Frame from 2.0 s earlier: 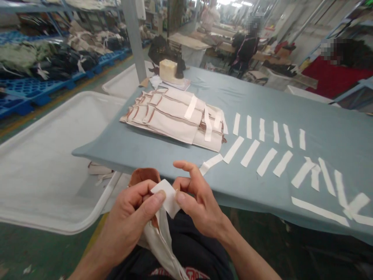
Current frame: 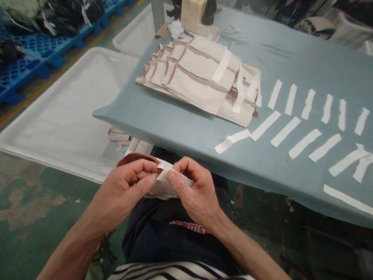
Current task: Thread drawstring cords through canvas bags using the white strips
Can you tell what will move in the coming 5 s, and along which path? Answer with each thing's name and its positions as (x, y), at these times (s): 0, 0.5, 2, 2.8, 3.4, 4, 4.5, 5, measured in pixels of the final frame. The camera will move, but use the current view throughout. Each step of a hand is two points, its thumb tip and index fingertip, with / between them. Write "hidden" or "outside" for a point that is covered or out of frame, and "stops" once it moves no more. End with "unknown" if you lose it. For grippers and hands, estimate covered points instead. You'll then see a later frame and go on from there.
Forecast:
cream canvas bag with brown lining: (156, 184) (152, 184) (152, 193) (154, 191) (168, 212) (159, 220) (156, 219) (161, 220)
white fabric strip: (166, 170) (162, 172) (162, 174) (159, 172) (163, 199) (170, 210) (163, 213) (165, 207)
left hand: (163, 179)/(161, 178) (157, 180)/(159, 176) (153, 179)/(151, 181) (154, 180)/(154, 180) (152, 186)/(152, 188) (149, 189)/(151, 190) (146, 192)/(152, 201) (139, 177)/(154, 182)
right hand: (164, 173)/(174, 182) (157, 171)/(166, 178) (153, 174)/(167, 176) (151, 174)/(165, 177) (134, 191)/(169, 185) (151, 180)/(173, 176) (145, 199)/(166, 191) (147, 189)/(168, 188)

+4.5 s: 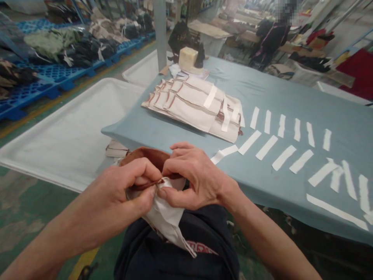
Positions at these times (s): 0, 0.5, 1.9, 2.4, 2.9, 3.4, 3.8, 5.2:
cream canvas bag with brown lining: (162, 208) (166, 210) (162, 203) (157, 211) (160, 214) (161, 211) (161, 217) hidden
white fabric strip: (168, 204) (169, 201) (168, 208) (172, 211) (169, 217) (163, 213) (169, 229) hidden
left hand: (155, 186)/(159, 195) (149, 177)/(160, 181) (159, 187)/(152, 201) (157, 188)/(155, 203) (158, 190)/(146, 205) (158, 186)/(130, 206) (159, 204)/(137, 223) unknown
right hand: (154, 193)/(170, 188) (156, 184)/(171, 185) (166, 187)/(165, 195) (168, 188)/(166, 197) (150, 204)/(175, 203) (157, 191)/(162, 200) (164, 200)/(171, 217) (193, 165)/(196, 174)

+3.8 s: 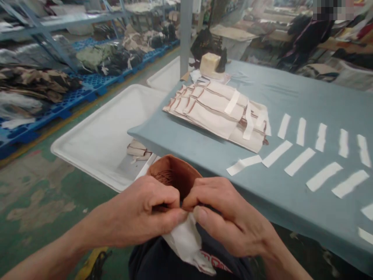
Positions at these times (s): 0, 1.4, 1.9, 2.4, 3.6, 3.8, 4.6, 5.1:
white fabric strip: (249, 122) (249, 122) (249, 122) (249, 122) (241, 123) (244, 119) (271, 94) (268, 179)
right hand: (184, 206)/(190, 224) (210, 172)/(213, 180) (246, 127)/(245, 134) (255, 115)/(252, 117) (241, 99)/(242, 100) (247, 96)/(248, 98) (276, 87)/(269, 82) (297, 164)/(287, 157)

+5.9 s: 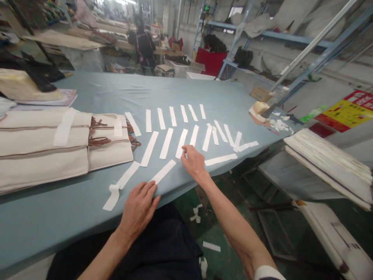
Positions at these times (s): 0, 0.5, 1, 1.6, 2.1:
white fabric strip: (163, 173) (128, 201) stops
white fabric strip: (64, 128) (64, 128) (64, 128) (74, 129) (70, 140)
left hand: (156, 196)/(158, 186) (155, 203)/(160, 187) (13, 202)/(13, 201) (40, 197)/(55, 194) (49, 195)/(59, 194)
right hand: (185, 154)/(181, 148) (166, 184)/(161, 182) (127, 164)/(130, 165) (73, 138)/(84, 135) (64, 137)/(74, 141)

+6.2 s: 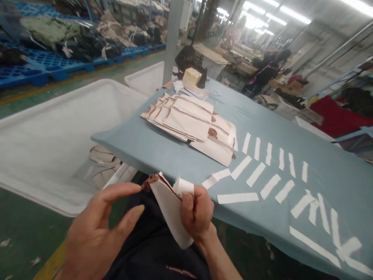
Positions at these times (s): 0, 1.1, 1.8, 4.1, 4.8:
white fabric strip: (184, 187) (198, 198) (185, 238) (196, 206) (247, 207)
cream canvas bag with brown lining: (170, 206) (167, 229) (171, 236) (182, 229) (166, 228)
right hand: (180, 191)/(177, 194) (200, 191)/(187, 190) (188, 243)/(181, 261) (194, 203)/(193, 214) (262, 186)/(247, 197)

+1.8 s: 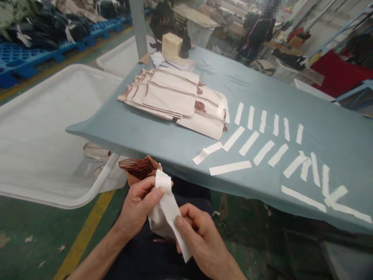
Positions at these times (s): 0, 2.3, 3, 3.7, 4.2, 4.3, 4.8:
white fabric strip: (171, 210) (175, 179) (216, 167) (161, 176) (167, 162) (165, 162) (155, 163)
cream canvas bag with brown lining: (156, 210) (165, 202) (140, 203) (150, 217) (158, 228) (157, 229) (142, 232)
left hand: (165, 189)/(168, 191) (151, 180)/(160, 177) (140, 164)/(137, 176) (141, 179)/(135, 192) (160, 187)/(157, 195) (160, 188)/(157, 196) (139, 186)/(132, 202)
right hand: (172, 214)/(172, 230) (167, 175)/(175, 187) (228, 139)/(219, 159) (151, 171)/(162, 179) (168, 156)/(170, 173) (165, 156)/(169, 172) (156, 155)/(161, 174)

